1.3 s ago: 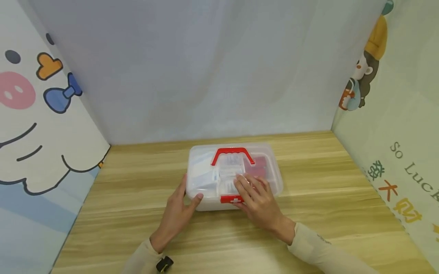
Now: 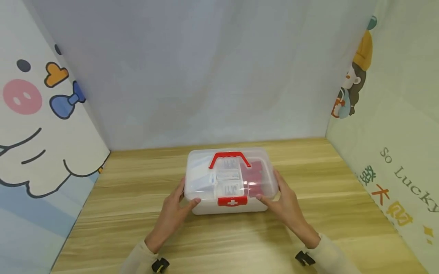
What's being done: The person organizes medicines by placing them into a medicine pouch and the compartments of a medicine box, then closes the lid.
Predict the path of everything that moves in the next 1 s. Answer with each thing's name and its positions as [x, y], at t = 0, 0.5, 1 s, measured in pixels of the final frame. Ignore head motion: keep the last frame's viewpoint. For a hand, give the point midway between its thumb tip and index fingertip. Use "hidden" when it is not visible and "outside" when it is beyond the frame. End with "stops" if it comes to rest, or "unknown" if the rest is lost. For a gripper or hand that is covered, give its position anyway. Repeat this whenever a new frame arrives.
translucent white medicine box with red handle: [230, 180] [230, 174] [229, 164]
left hand: [191, 184] [193, 178] [194, 166]
right hand: [260, 179] [258, 173] [254, 162]

